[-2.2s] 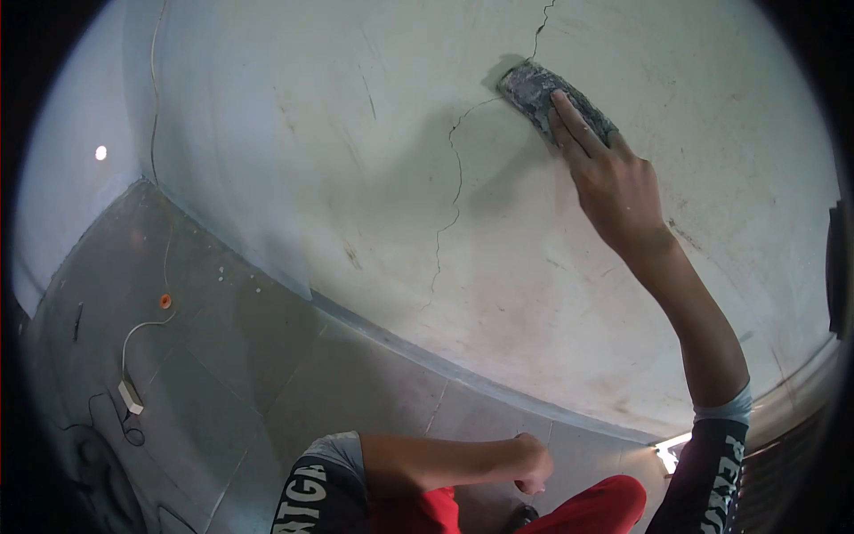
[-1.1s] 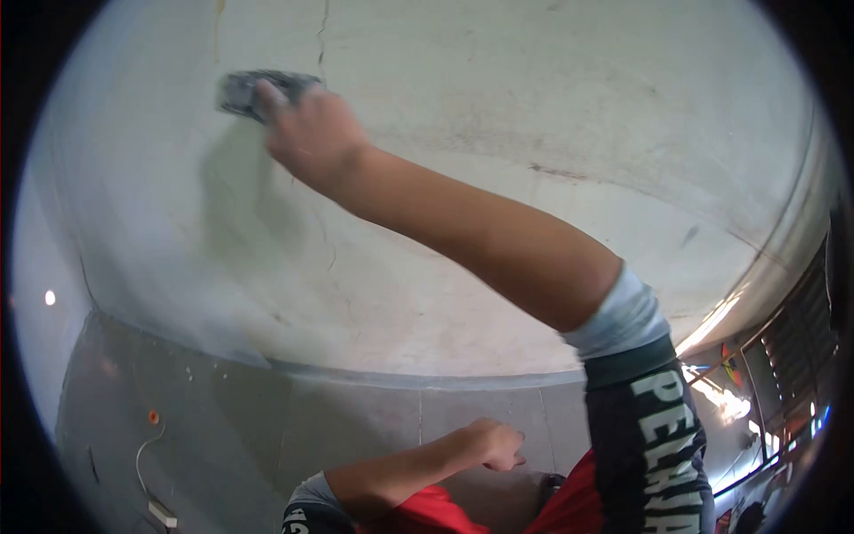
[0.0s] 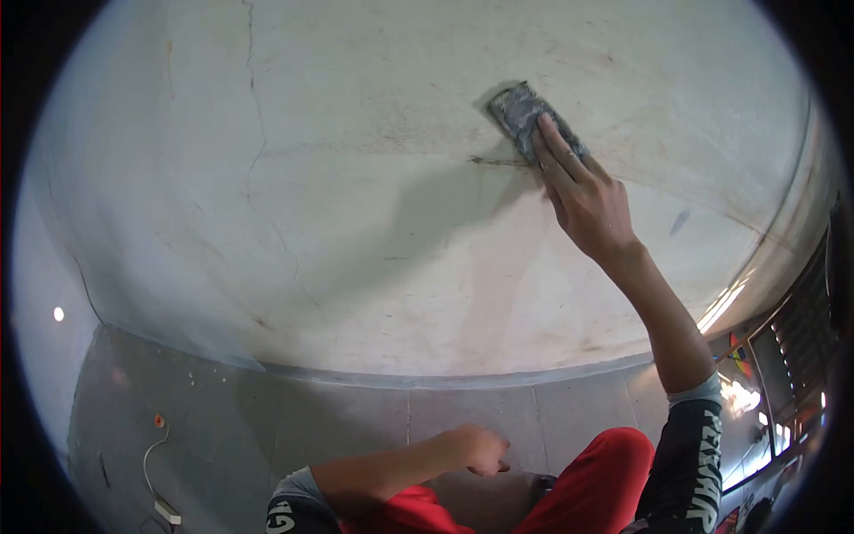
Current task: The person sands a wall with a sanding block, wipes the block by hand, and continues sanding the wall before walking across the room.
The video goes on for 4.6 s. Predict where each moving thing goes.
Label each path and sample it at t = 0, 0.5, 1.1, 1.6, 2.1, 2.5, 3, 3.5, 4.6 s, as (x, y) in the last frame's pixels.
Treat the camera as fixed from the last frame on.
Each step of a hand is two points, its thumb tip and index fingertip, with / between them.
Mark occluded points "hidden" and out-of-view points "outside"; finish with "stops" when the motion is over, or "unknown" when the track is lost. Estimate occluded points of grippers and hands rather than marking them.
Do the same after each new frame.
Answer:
dark gray sanding block: (536, 128) (384, 29) (280, 28) (442, 107) (538, 105) (530, 82) (518, 51) (545, 117) hidden
right hand: (556, 173)/(531, 133) (428, 59)/(398, 23) (331, 44)/(309, 6) (481, 147)/(445, 119) (555, 151)/(533, 108) (432, 2)/outside (524, 93)/(512, 50) (548, 149)/(543, 112) outside

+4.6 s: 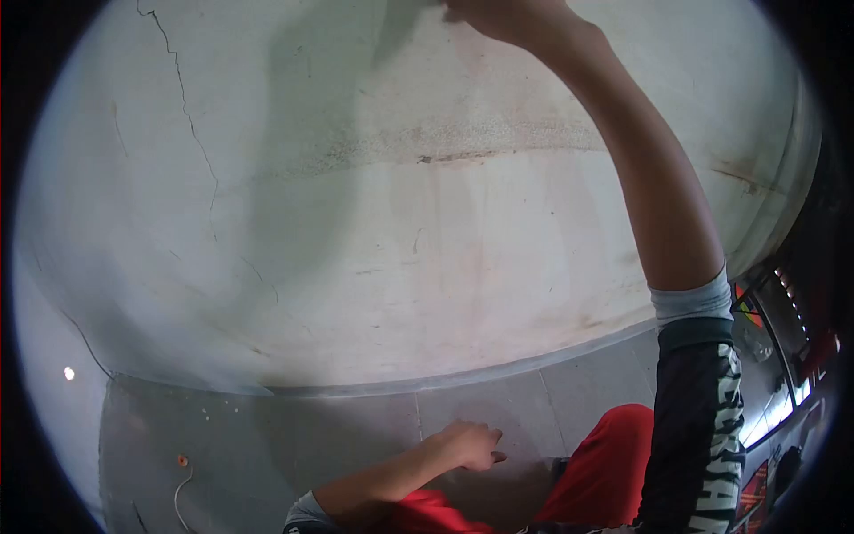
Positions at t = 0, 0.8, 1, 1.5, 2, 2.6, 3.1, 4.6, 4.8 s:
dark gray sanding block: hidden (474, 3) (486, 142) (499, 143) (473, 107) (462, 82) (450, 58) (521, 133) (563, 19)
left hand: (503, 454)/(489, 438) (505, 442)/(492, 422) (496, 357)/(486, 334) (522, 183)/(485, 155) (481, 147)/(460, 88) (463, 110)/(460, 58) (440, 96)/(457, 44) (523, 176)/(523, 120) (566, 53)/(556, 0)
right hand: outside (483, 44)/(470, 4) (490, 196)/(487, 145) (497, 217)/(496, 157) (522, 306)/(521, 266) (488, 432)/(482, 424) (479, 427)/(475, 418) (476, 413)/(474, 403) (481, 414)/(483, 406)

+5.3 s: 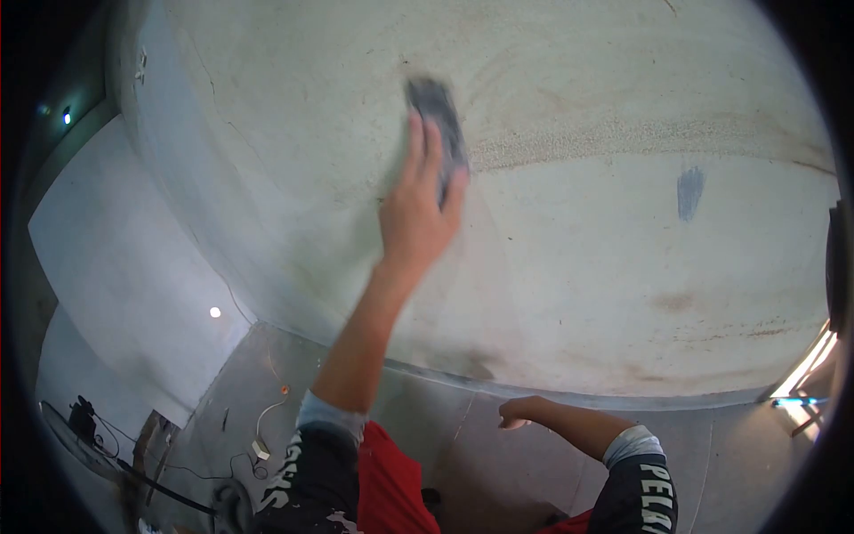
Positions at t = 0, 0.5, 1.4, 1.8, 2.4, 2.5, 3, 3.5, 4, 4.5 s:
dark gray sanding block: (438, 138) (459, 182) (403, 73) (413, 47) (432, 10) (425, 22) (454, 13) (485, 30) (485, 42) (522, 98)
left hand: (465, 172)/(433, 120) (489, 208)/(458, 157) (435, 99)/(396, 64) (441, 80)/(403, 40) (439, 25)/outside (450, 43)/(405, 6) (473, 34)/outside (504, 61)/(461, 5) (508, 83)/(471, 29) (543, 141)/(513, 80)
right hand: (501, 423)/(513, 422) (503, 415)/(513, 416) (517, 424)/(529, 426) (512, 427)/(525, 428) (511, 432)/(523, 426) stops

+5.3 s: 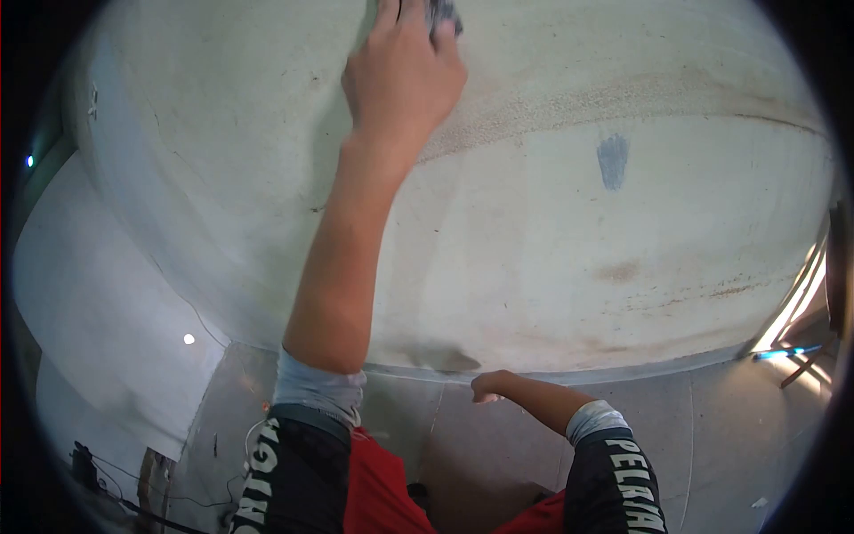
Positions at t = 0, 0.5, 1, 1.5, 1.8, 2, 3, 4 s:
dark gray sanding block: (440, 12) (456, 7) (477, 1) (496, 27) (507, 131) (518, 61) (459, 82) (641, 51)
left hand: (443, 32)/outside (457, 21)/outside (498, 34)/outside (524, 74)/(484, 11) (528, 186)/(501, 127) (528, 116)/(514, 49) (415, 121)/(458, 68) (602, 81)/(631, 29)

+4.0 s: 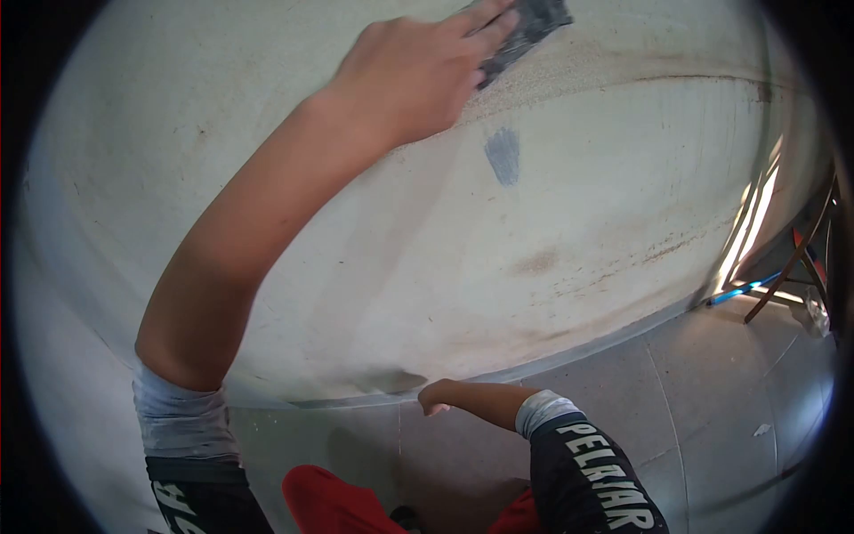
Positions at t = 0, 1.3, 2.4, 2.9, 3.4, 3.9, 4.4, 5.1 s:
dark gray sanding block: (514, 36) (468, 49) (495, 44) (559, 43) (546, 73) (489, 99) (416, 135) (500, 106)
left hand: (472, 78)/(502, 16) (420, 99)/(455, 36) (439, 87)/(480, 28) (504, 73)/(520, 20) (491, 106)/(536, 64) (435, 142)/(486, 89) (368, 191)/(411, 129) (454, 153)/(496, 98)
right hand: (426, 410)/(441, 407) (418, 410)/(432, 408) (417, 407)/(426, 406) (412, 404)/(418, 400) (421, 402)/(426, 397) (416, 402)/(423, 399) (416, 403)/(424, 400) (420, 399)/(429, 395)

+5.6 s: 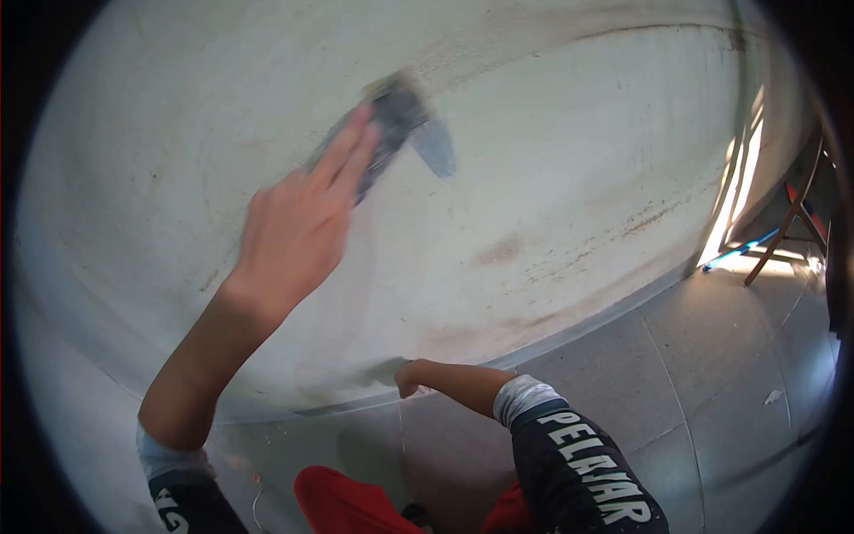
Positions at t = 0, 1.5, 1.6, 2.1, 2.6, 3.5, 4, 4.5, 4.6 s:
dark gray sanding block: (374, 138) (454, 105) (363, 146) (442, 88) (497, 48) (431, 108) (397, 118) (382, 141) (416, 109)
left hand: (325, 199)/(354, 137) (412, 162)/(444, 97) (335, 209)/(361, 140) (400, 144)/(431, 77) (436, 123)/(449, 63) (388, 165)/(424, 100) (356, 182)/(386, 116) (352, 199)/(378, 131) (383, 167)/(408, 97)
right hand: (403, 392)/(416, 387) (400, 424)/(411, 417) (400, 420)/(410, 414) (394, 416)/(408, 411) (392, 414)/(405, 408) (385, 410)/(395, 403) (391, 423)/(402, 416) (392, 421)/(404, 413) (394, 417)/(407, 409)

